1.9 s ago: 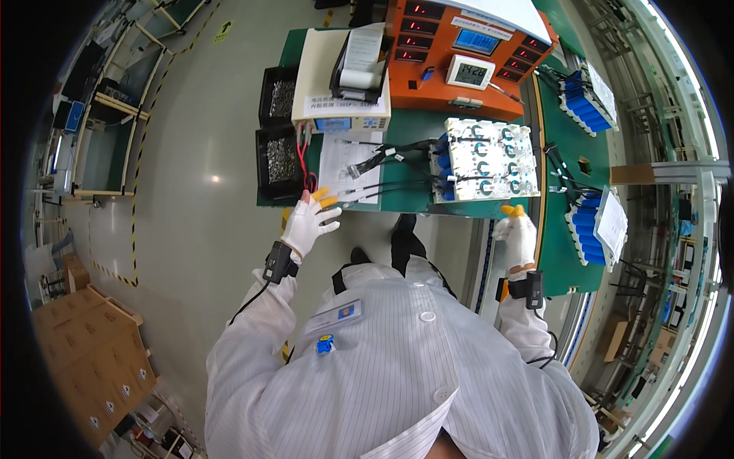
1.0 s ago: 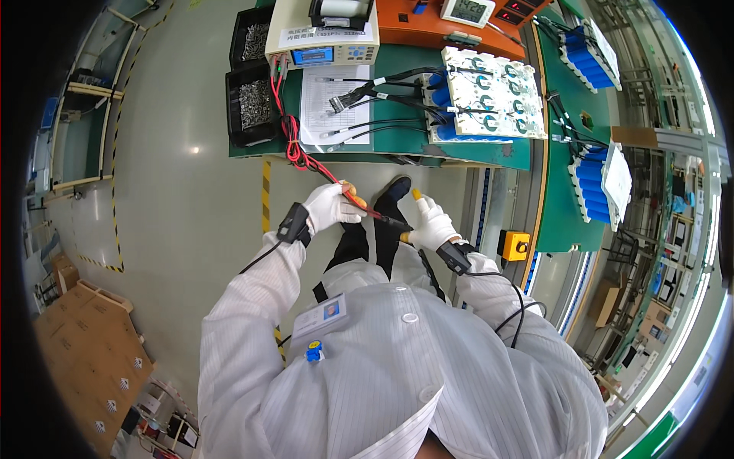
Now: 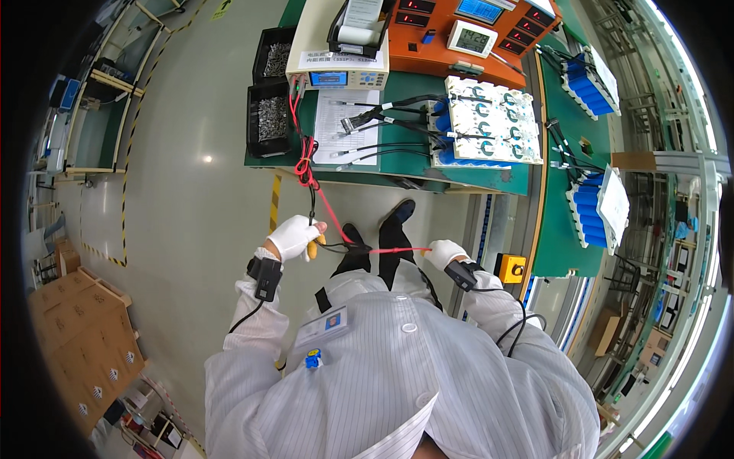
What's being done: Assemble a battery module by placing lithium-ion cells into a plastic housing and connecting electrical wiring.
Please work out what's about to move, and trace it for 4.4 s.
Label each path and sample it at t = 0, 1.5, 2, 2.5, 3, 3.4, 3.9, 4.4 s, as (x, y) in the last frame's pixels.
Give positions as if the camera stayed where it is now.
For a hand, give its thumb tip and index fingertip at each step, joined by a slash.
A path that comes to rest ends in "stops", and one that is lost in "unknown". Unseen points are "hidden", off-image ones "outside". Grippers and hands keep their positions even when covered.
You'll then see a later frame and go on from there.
red test lead with alligator clip: (336, 224) (381, 142) (375, 138) stops
black test lead with alligator clip: (313, 225) (332, 156) (347, 187) (349, 184) (351, 175) (349, 148) (347, 142) (353, 148)
thin black battery wire: (390, 151) (389, 149) (389, 167) (420, 168) (427, 164) (424, 173) stops
left hand: (321, 221)/(319, 237) (344, 173)/(336, 164) (364, 203)/(360, 203) (373, 195)/(371, 192) (375, 181)/(374, 179) (367, 145)/(365, 150) (361, 146)/(366, 151) (361, 159)/(365, 161)
right hand: (426, 252)/(433, 253) (502, 113)/(491, 108) (498, 139)/(501, 129) (385, 202)/(384, 194) (392, 192)/(394, 187) (390, 209)/(392, 207) (391, 212)/(393, 209) (393, 215)/(398, 212)

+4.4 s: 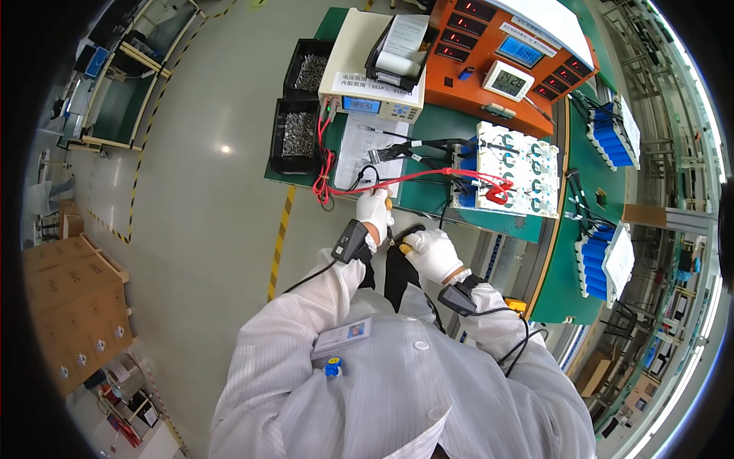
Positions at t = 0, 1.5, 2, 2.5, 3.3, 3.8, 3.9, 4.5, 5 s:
red test lead with alligator clip: (396, 180) (396, 180) (396, 180) (396, 180) (396, 180) (409, 179) (414, 178) (414, 165) (412, 165)
black test lead with alligator clip: (375, 174) (368, 172) (375, 185) (377, 194) (360, 183) (360, 187) (365, 195) (363, 203) (363, 201)
thin black battery wire: (417, 179) (417, 179) (417, 179) (417, 179) (411, 178) (411, 192) (409, 195) (410, 200) (414, 211)
left hand: (381, 187)/(385, 190) (377, 183)/(382, 188) (384, 201)/(386, 203) (394, 212)/(392, 212) (368, 195)/(353, 178) (363, 208)/(358, 200) (365, 217)/(361, 209) (369, 224)/(361, 222) (386, 220)/(382, 218)
right hand: (405, 250)/(410, 247) (408, 250)/(408, 245) (420, 230)/(422, 229) (415, 228)/(417, 225) (417, 245)/(417, 228) (486, 199)/(499, 171) (492, 191)/(501, 171) (489, 168)/(494, 154) (434, 221)/(437, 212)

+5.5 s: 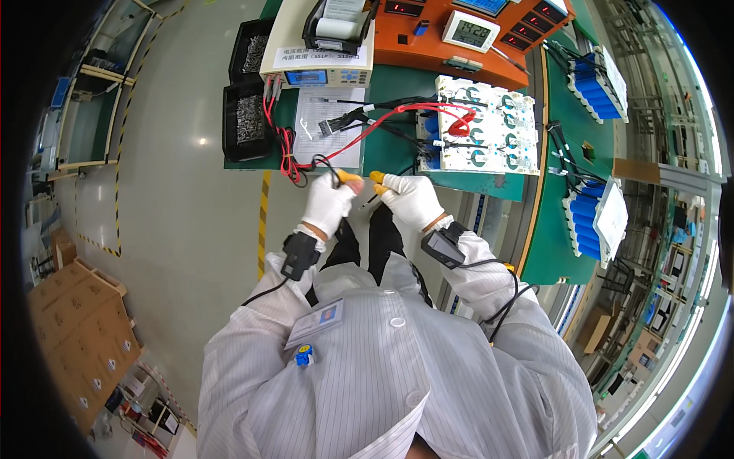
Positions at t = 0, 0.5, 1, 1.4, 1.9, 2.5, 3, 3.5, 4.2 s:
black test lead with alligator clip: (330, 168) (326, 137) (317, 144) (303, 148) (300, 149) stops
left hand: (358, 182)/(356, 181) (352, 133)/(353, 139) (333, 137)/(343, 148) (316, 134)/(325, 147) (312, 132)/(320, 145) (307, 133)/(318, 147) stops
right hand: (378, 191)/(380, 185) (373, 203)/(373, 196) (372, 206)/(377, 203) (376, 203)/(381, 201) stops

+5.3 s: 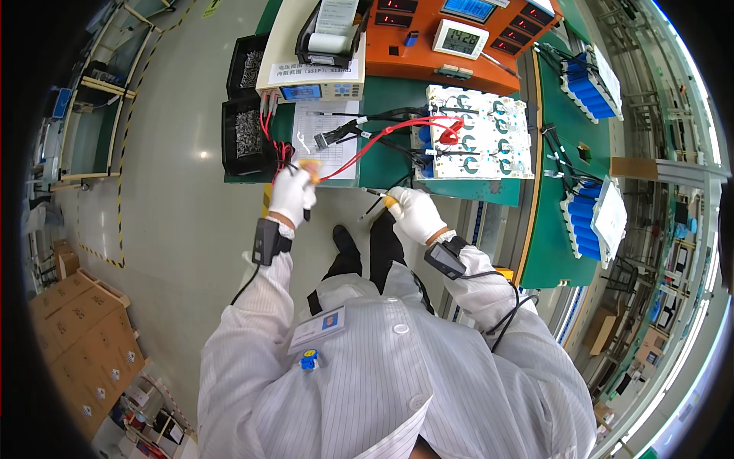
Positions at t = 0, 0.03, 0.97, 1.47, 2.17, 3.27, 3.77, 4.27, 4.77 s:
red test lead with alligator clip: (367, 147) (367, 147) (367, 147) (367, 147) (370, 131) (367, 124) stops
black test lead with alligator clip: (292, 170) (298, 170) (329, 179) (311, 174) (319, 175) (325, 175) (311, 156) (312, 143) (308, 149)
thin black battery wire: (401, 180) (402, 181) (401, 176) (378, 184) stops
thin black battery wire: hidden hidden hidden (357, 131) (361, 150) (370, 176) (368, 174) (367, 189) (365, 190)
left hand: (305, 163)/(312, 169) (320, 170)/(325, 173) (361, 197)/(362, 194) (328, 178)/(313, 162) (333, 175)/(325, 179) (358, 185)/(357, 183) (343, 155)/(345, 155) (339, 131)/(338, 130) (322, 134)/(332, 139)
right hand: (385, 204)/(386, 201) (386, 203)/(387, 199) (381, 205)/(376, 200) (402, 207)/(404, 194) (453, 123)/(459, 102) (369, 187)/(367, 181) (371, 183)/(373, 175) (371, 195)/(373, 190) (374, 197)/(375, 191)

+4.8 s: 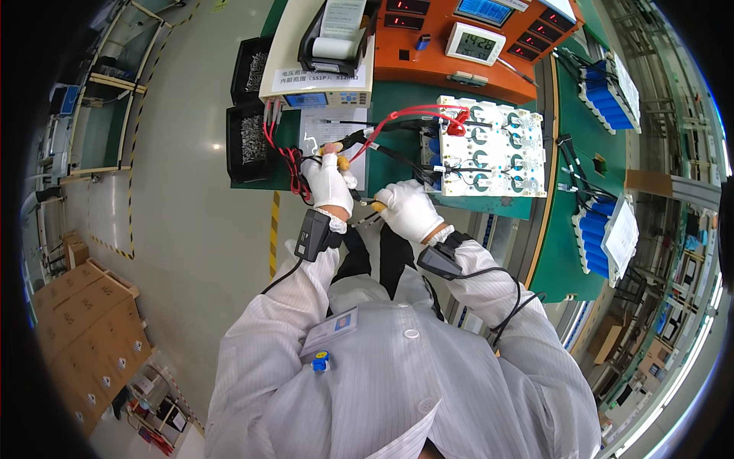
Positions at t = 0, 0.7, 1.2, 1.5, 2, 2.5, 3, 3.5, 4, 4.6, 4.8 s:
black test lead with alligator clip: (313, 158) (308, 162) (309, 160) (308, 160) (306, 160) (308, 160) (311, 172) (335, 180) (330, 180) (307, 129) (309, 161)
thin black battery wire: (372, 201) (373, 201) (373, 200) (373, 200) (372, 201) (373, 202) (383, 188) (378, 193) (388, 183) stops
thin black battery wire: (356, 123) (356, 123) (356, 123) (356, 123) (356, 123) (356, 123) (356, 123) (356, 123) (356, 123) (364, 120) (363, 136)
left hand: (328, 143)/(338, 148) (322, 142)/(332, 150) (321, 142)/(334, 150) (320, 142)/(333, 149) (320, 142)/(333, 147) (320, 143)/(329, 152) (340, 176)/(344, 174) (368, 192)/(368, 192) (351, 181)/(355, 182) (324, 135)/(316, 123) (338, 161)/(328, 160)
right hand: (380, 208)/(382, 202) (380, 207)/(384, 203) (381, 208)/(385, 204) (380, 207)/(384, 204) (380, 208)/(384, 203) (383, 208)/(385, 205) (391, 192)/(391, 190) (388, 198)/(387, 196) (387, 209)/(381, 202) (449, 150)/(475, 110) (450, 134)/(461, 102)

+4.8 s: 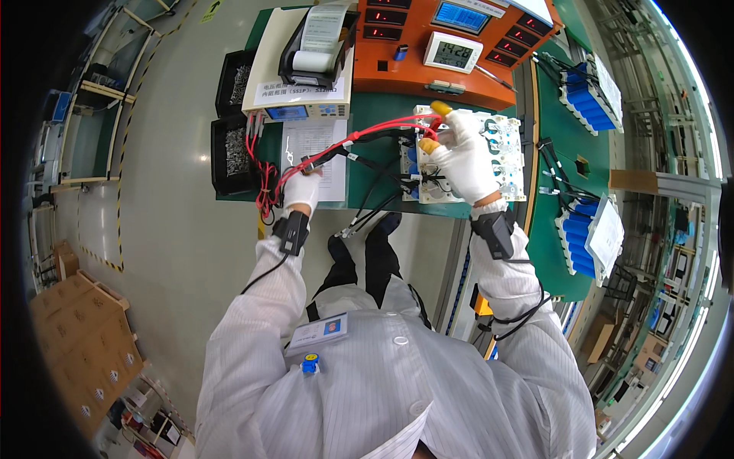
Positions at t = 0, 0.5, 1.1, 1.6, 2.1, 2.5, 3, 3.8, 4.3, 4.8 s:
red test lead with alligator clip: (344, 141) (327, 145) (339, 151) (335, 140) stops
black test lead with alligator clip: (292, 172) (304, 174) (313, 194) (310, 201) (312, 189) (287, 174) (296, 158) (289, 166) stops
thin black battery wire: (344, 147) (346, 148) (353, 172) (343, 197) (350, 193) (346, 200) (349, 205) stops
left hand: (320, 173)/(311, 172) (322, 176)/(315, 176) (334, 202)/(328, 199) (340, 206)/(336, 203) (345, 197)/(344, 196) (314, 163)/(314, 161) (327, 145)/(324, 143) (301, 147)/(313, 154) stops
right hand: (427, 143)/(437, 111) (431, 138)/(434, 113) (428, 115)/(434, 92) (355, 203)/(353, 192) (349, 199)/(350, 194) (350, 201)/(350, 193) (358, 209)/(359, 206) stops

